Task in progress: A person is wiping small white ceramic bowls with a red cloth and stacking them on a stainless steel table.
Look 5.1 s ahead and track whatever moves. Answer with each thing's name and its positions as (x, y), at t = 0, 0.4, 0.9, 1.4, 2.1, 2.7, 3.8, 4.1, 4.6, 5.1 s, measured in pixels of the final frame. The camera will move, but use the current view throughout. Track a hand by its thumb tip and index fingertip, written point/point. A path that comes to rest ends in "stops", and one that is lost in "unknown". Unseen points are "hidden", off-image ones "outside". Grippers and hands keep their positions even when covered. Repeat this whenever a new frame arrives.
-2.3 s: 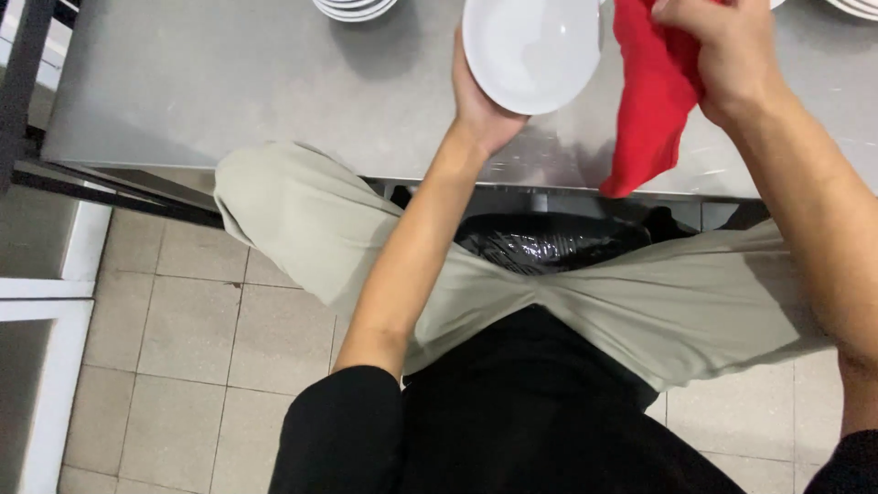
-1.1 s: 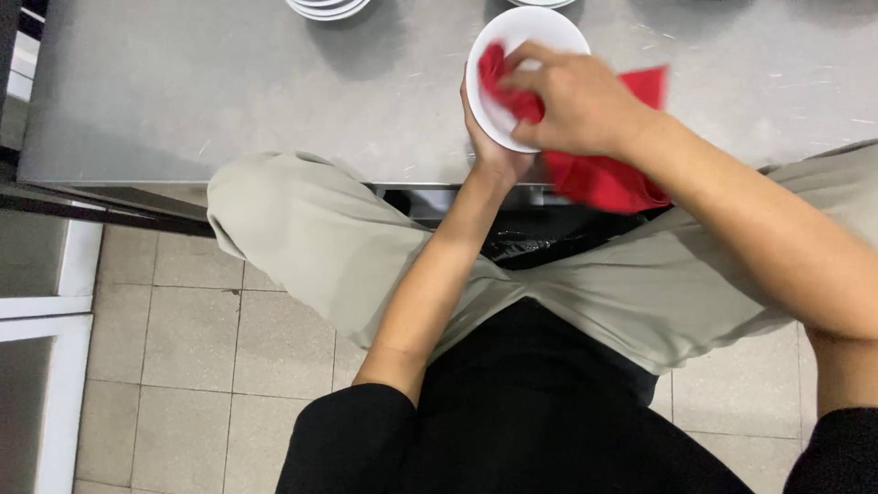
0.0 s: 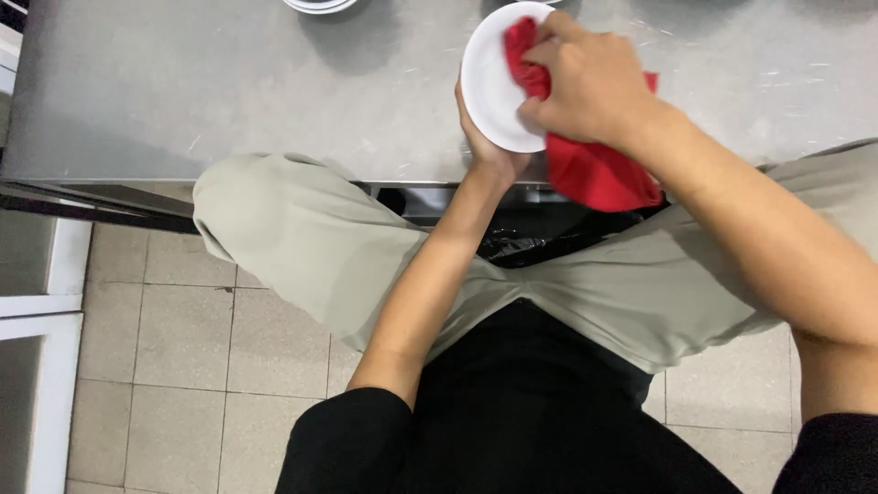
red cloth: (590, 162) (614, 162) (593, 169) (562, 171) (583, 177) (568, 175) (595, 155) (568, 179) (552, 169) (544, 174)
left hand: (458, 87)/(486, 63) (452, 82)/(492, 53) (453, 80)/(493, 53) (452, 82)/(484, 58) (460, 81)/(482, 54) (462, 83)/(481, 55) (466, 74)/(495, 47) (464, 73)/(496, 46) (466, 76)/(500, 51) (481, 87)/(490, 57)
right hand: (534, 107)/(533, 67) (545, 129)/(550, 97) (537, 140)/(531, 115) (513, 134)/(501, 99) (529, 144)/(522, 123) (519, 137)/(515, 110) (537, 87)/(545, 38) (517, 146)/(485, 111) (520, 98)/(513, 48) (519, 126)/(502, 86)

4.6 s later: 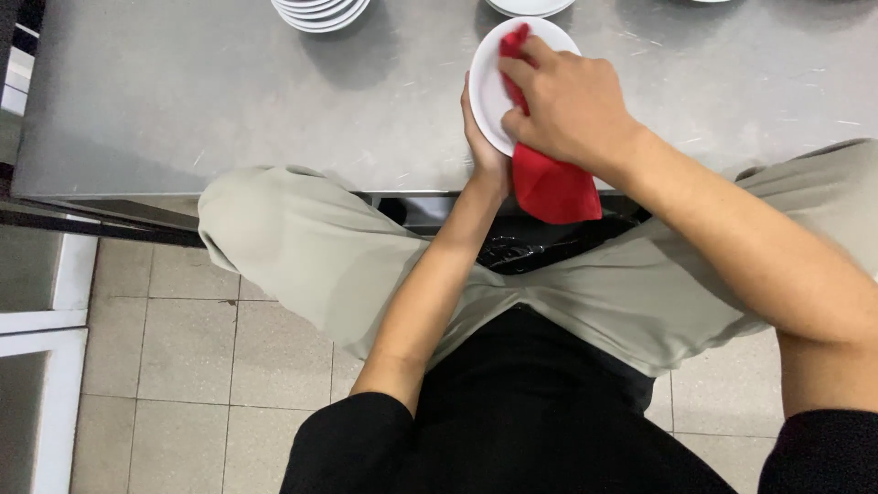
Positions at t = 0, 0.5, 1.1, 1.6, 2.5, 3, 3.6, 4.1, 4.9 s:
red cloth: (551, 176) (543, 180) (588, 197) (594, 184) (573, 159) (603, 108) (565, 150) (556, 164) (572, 137)
small white ceramic bowl: (524, 86) (529, 87) (541, 91) (530, 88) (514, 74) (518, 67) (481, 57) (481, 62) (524, 82)
left hand: (467, 86)/(501, 61) (481, 97)/(490, 67) (487, 94)/(504, 68) (473, 86)/(512, 65) (477, 85)/(512, 53) (456, 73)/(497, 47) (434, 62)/(473, 35) (438, 64)/(475, 39) (491, 77)/(510, 120)
right hand: (519, 107)/(513, 59) (518, 134)/(502, 95) (541, 141)/(520, 132) (546, 137)/(545, 123) (532, 116)/(517, 80) (581, 17)/(583, 13) (528, 83)/(513, 56) (522, 97)/(504, 73) (552, 51)/(538, 19)

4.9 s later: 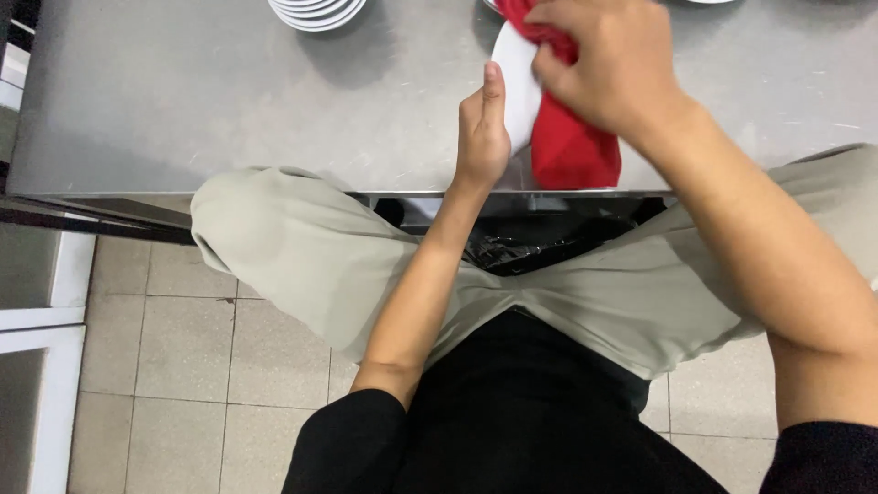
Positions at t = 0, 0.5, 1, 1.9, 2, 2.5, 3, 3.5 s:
red cloth: (571, 137) (548, 141) (524, 175) (582, 124) (580, 134) (582, 141) stops
small white ceramic bowl: (521, 82) (460, 56) (486, 48) (467, 9) outside outside outside outside
left hand: (488, 77)/(508, 121) (386, 73)/(422, 35) (419, 71)/(473, 46) (492, 5)/outside outside outside (536, 4)/outside (538, 2)/outside
right hand: (550, 50)/(536, 18) (536, 54)/(531, 21) (494, 105)/(477, 83) (556, 46)/(561, 24) (549, 64)/(543, 40) (549, 77)/(542, 58) (552, 75)/(549, 59) (550, 82)/(548, 60)

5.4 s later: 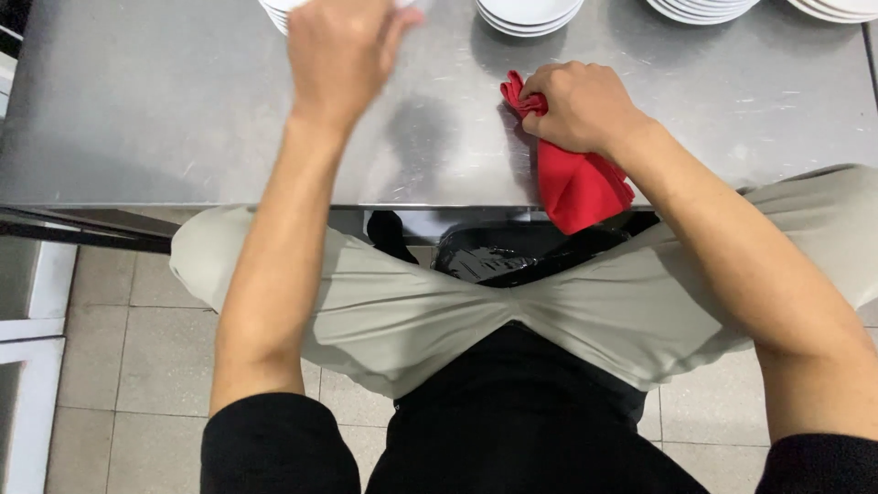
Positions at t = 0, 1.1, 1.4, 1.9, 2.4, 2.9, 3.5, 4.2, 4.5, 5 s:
red cloth: (576, 176) (591, 150) (587, 168) (581, 176) (578, 179) (580, 186) (594, 186) (587, 184) stops
small white ceramic bowl: (401, 5) (490, 81) (501, 90) (511, 94) (517, 100) (522, 102) stops
left hand: (433, 15)/(413, 20) (484, 117)/(469, 118) (499, 129)/(485, 128) (497, 135)/(492, 140) (518, 175)/(511, 74) (516, 167)/(490, 60) (519, 172)/(490, 63) stops
right hand: (536, 117)/(534, 100) (563, 80)/(560, 56) (545, 112)/(539, 92) (537, 116)/(541, 102) (532, 117)/(540, 99) (524, 150)/(519, 135) (533, 151)/(533, 134) (537, 136)/(543, 118) (536, 143)/(539, 126) (531, 152)/(528, 139)

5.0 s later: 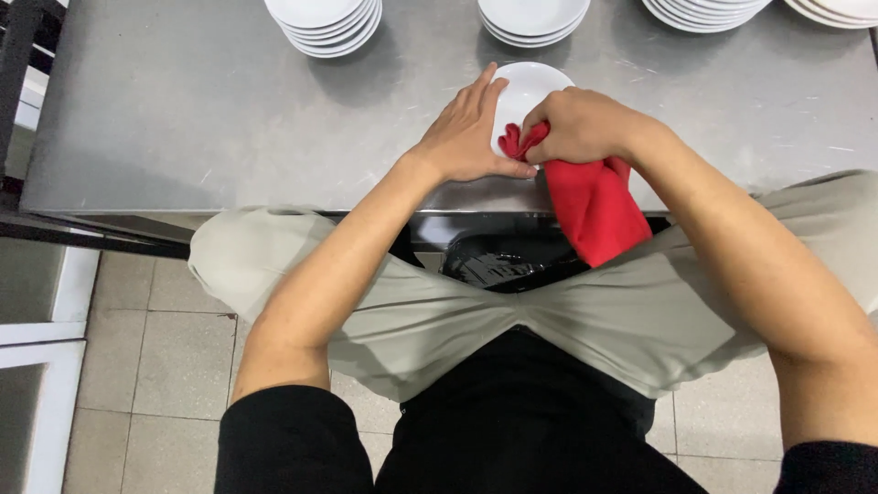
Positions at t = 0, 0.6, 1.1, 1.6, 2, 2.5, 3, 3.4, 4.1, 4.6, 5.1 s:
red cloth: (593, 195) (576, 201) (595, 190) (577, 178) (547, 181) (570, 200) (558, 173) (567, 190) (557, 182) (589, 177) (636, 165)
small white ceramic bowl: (531, 113) (530, 111) (522, 111) (516, 115) (514, 115) (518, 110) (517, 111) (521, 110) (521, 108) (519, 109) (512, 109)
left hand: (529, 176)/(498, 79) (521, 175)/(496, 75) (527, 171)/(485, 62) (524, 173)/(481, 56) (511, 167)/(484, 58) (522, 172)/(487, 56) (522, 167)/(489, 55) (519, 169)/(489, 56) (514, 164)/(484, 50) (526, 166)/(483, 52) (536, 159)/(508, 89)
right hand: (537, 158)/(534, 144) (524, 156)/(519, 147) (539, 149)/(531, 131) (541, 124)/(546, 110) (511, 116)/(509, 102) (523, 144)/(513, 143) (532, 109)/(537, 95) (521, 137)/(511, 135) (515, 135)/(499, 127) (551, 89)/(558, 83) (594, 113)/(578, 105)

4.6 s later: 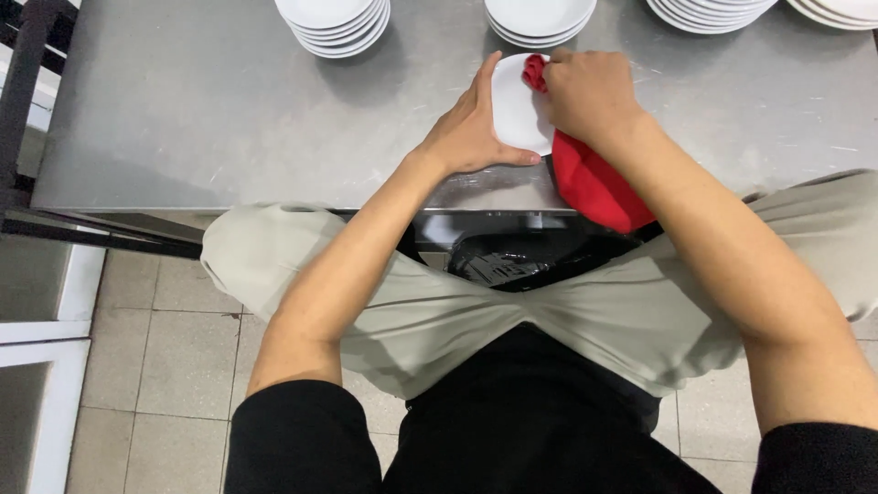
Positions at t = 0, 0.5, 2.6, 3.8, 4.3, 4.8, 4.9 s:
red cloth: (597, 176) (645, 164) (538, 183) (549, 180) (524, 179) (572, 159) (598, 144)
small white ceramic bowl: (532, 106) (525, 105) (588, 2) (556, 23) (556, 23) (556, 23) hidden
small white ceramic bowl: (325, 5) (325, 5) (325, 5) (325, 5) (389, 25) (449, 43) (460, 46)
left hand: (534, 165)/(492, 52) (544, 158)/(517, 88) (552, 12)/(566, 3) unknown
right hand: (559, 89)/(567, 83) (604, 111)/(587, 104) (521, 119)/(507, 95) (533, 119)/(522, 101) (508, 118)/(498, 103) (574, 93)/(559, 69) (603, 70)/(591, 43)

